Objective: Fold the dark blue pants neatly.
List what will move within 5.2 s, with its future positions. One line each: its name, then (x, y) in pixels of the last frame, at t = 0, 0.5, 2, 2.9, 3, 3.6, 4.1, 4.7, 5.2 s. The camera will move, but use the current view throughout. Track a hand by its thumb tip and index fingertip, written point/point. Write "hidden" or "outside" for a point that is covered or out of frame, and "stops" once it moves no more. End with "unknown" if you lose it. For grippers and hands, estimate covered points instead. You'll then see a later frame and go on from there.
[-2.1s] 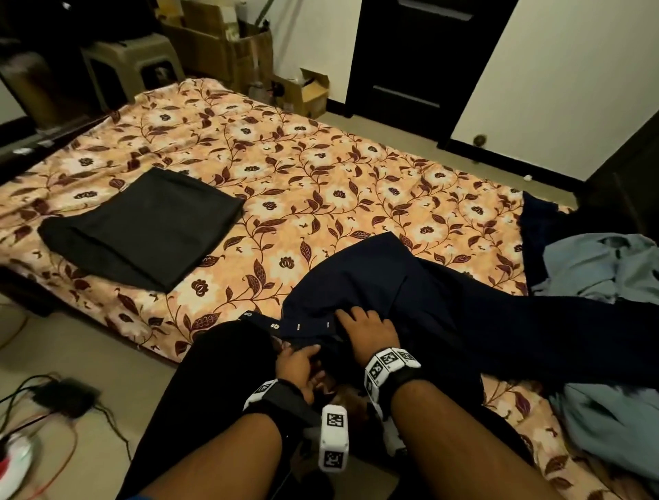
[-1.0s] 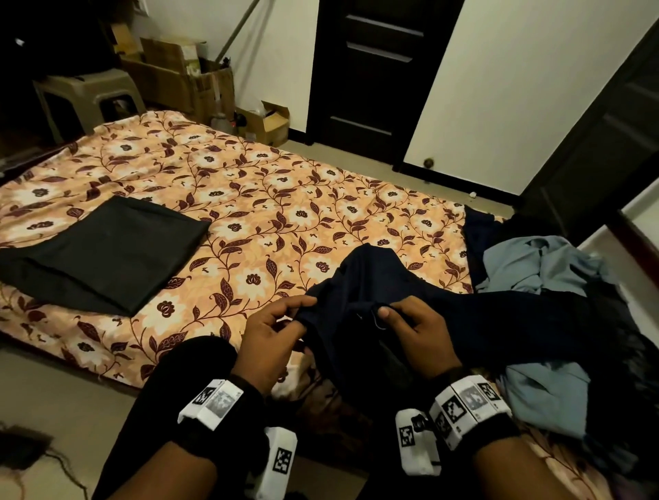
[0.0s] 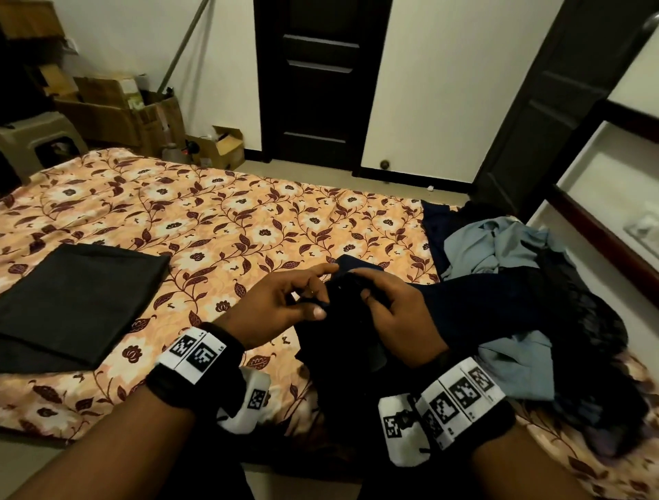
dark blue pants: (360, 325) (383, 334) (355, 225) outside outside outside (362, 178) (326, 274) (324, 282)
left hand: (320, 314)/(323, 308) (344, 318)/(351, 308) outside unknown
right hand: (363, 292)/(348, 270) (388, 305)/(364, 283) (480, 201)/(476, 167) unknown

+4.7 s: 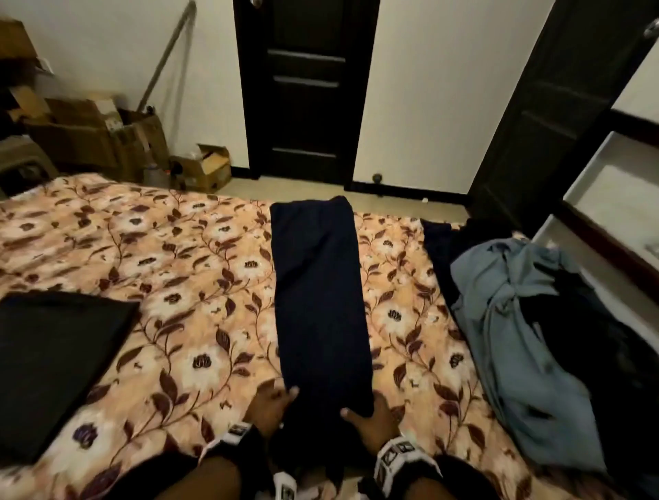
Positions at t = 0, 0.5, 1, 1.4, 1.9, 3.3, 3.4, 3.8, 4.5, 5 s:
dark blue pants: (321, 320) (320, 335) (325, 358) (325, 363) (315, 380) (303, 428) (304, 430) (301, 392) (307, 389) (312, 306)
left hand: (300, 391)/(300, 400) (302, 412)/(307, 417) (295, 450)/(308, 459) (304, 452)/(309, 458) (293, 489)/(302, 492) outside outside outside outside (285, 296)/(296, 294)
right hand: (332, 403)/(356, 392) (339, 422)/(336, 412) (355, 440)/(351, 431) (395, 444)/(382, 427) (372, 475)/outside outside outside outside outside (356, 321)/(347, 311)

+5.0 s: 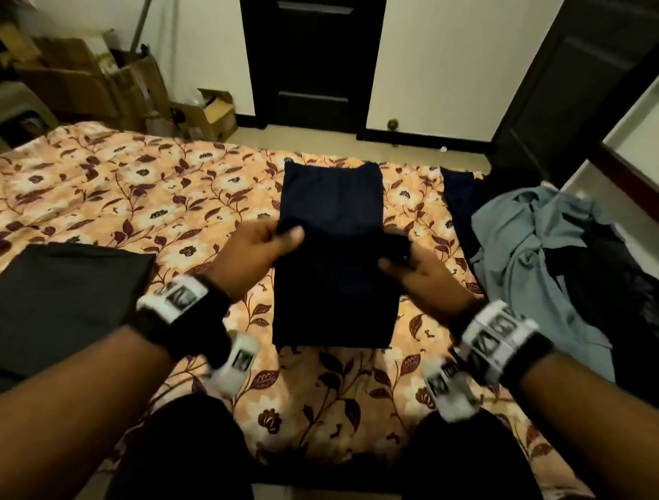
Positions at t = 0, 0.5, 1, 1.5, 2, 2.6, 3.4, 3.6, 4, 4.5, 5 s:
dark blue pants: (334, 253) (330, 246) (331, 283) (333, 299) (332, 292) (332, 301) (332, 301) (332, 292) stops
left hand: (306, 241)/(316, 240) (297, 301)/(290, 309) (294, 350)/(276, 350) (321, 318)/(312, 317) (316, 317)/(307, 327) (310, 393)/(304, 388) (319, 285)/(316, 285) (310, 261)/(299, 257) (343, 394)/(339, 365) (315, 367)/(309, 342) (337, 310)/(324, 287)
right hand: (379, 268)/(369, 259) (361, 306)/(361, 304) (365, 345)/(365, 348) (353, 321)/(362, 317) (346, 328)/(355, 326) (362, 411)/(366, 398) (349, 302)/(359, 304) (360, 275)/(370, 274) (334, 374)/(336, 349) (347, 364)/(358, 339) (348, 323)/(361, 298)

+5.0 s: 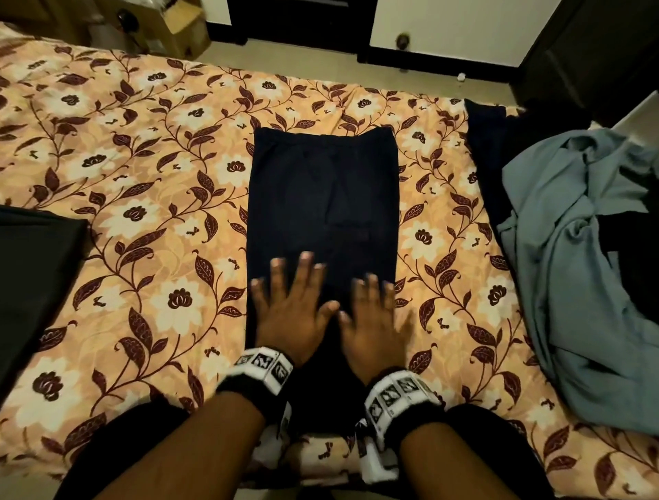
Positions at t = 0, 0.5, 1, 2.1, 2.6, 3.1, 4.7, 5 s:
dark blue pants: (323, 266) (323, 266) (324, 264) (321, 322) stops
left hand: (329, 303)/(312, 268) (316, 255)/(299, 230) (280, 371)/(243, 327) (243, 442)/(250, 452) (254, 421)/(248, 431) (242, 436)/(241, 428) (235, 463)/(235, 446) (266, 479)/(245, 473)
right hand: (343, 315)/(360, 281) (345, 261)/(368, 236) (366, 371)/(395, 339) (418, 420)/(419, 402) (400, 443)/(402, 439) (412, 442)/(406, 429) (409, 455)/(410, 462) (393, 435)/(393, 446)

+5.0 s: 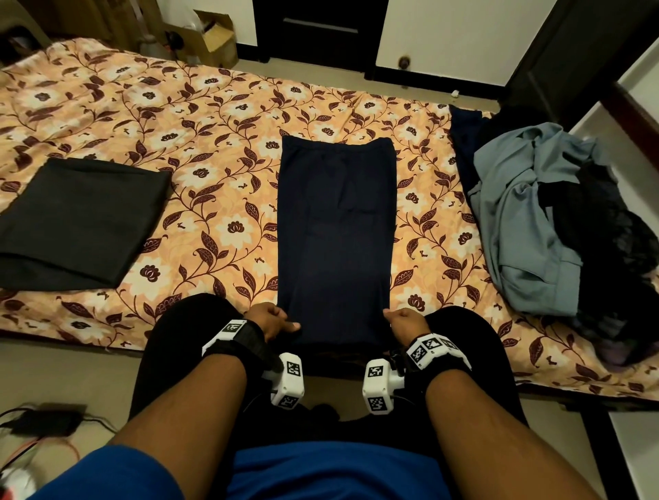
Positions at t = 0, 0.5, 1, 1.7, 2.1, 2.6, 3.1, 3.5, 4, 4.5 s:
dark blue pants: (336, 242) (337, 237) (347, 261) (337, 229) (338, 236) (335, 238) (337, 227) stops
left hand: (300, 326)/(287, 322) (289, 319)/(279, 306) (272, 312)/(284, 307) (300, 189)/(288, 199) (281, 244)/(281, 247) (297, 196)/(288, 195) (331, 239)/(337, 223) (332, 252)/(324, 232) (337, 211)/(334, 201) (309, 220)/(289, 204)
right hand: (384, 312)/(384, 322) (373, 315)/(385, 328) (436, 328)/(426, 323) (374, 191)/(379, 184) (381, 267)/(391, 267) (362, 213)/(369, 214) (343, 227)/(343, 213) (359, 252)/(366, 235) (340, 225)/(350, 207) (360, 221)/(371, 207)

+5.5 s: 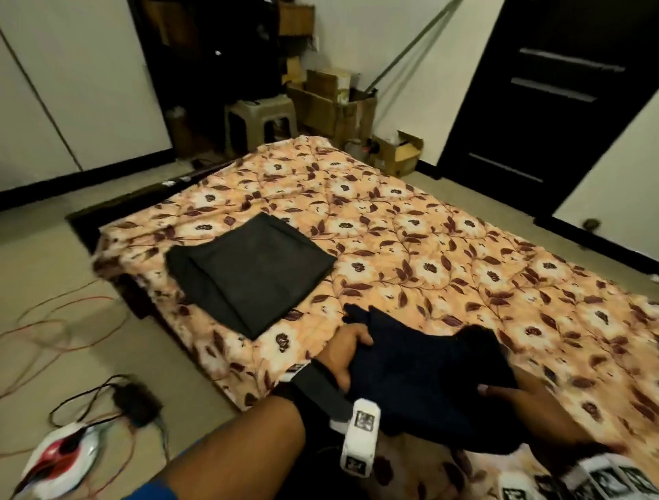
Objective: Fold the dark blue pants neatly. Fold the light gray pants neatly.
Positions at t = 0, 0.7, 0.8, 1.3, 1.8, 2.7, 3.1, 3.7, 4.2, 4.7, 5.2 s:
dark blue pants: (432, 381) (241, 245) (247, 252) (289, 292) stops
light gray pants: outside outside outside outside outside (576, 469) (515, 439) (554, 435) (599, 490) (611, 497) (653, 488)
left hand: (379, 346)/(388, 343) (241, 283)/(226, 274) (253, 311)/(235, 305) (266, 306)/(233, 275) (545, 451)/(549, 426) (399, 387)/(398, 365) (422, 420)/(439, 392) (459, 392)/(468, 380) (533, 492)/(557, 471) outside/(577, 486) (618, 352)/(622, 368)
right hand: (477, 390)/(472, 368) (316, 223)/(316, 222) (313, 259)/(311, 257) (324, 301)/(319, 275) (630, 483)/(651, 463) (490, 486)/(482, 465) outside/(503, 491) (556, 471)/(549, 448) outside/(559, 475) outside/(567, 491) outside

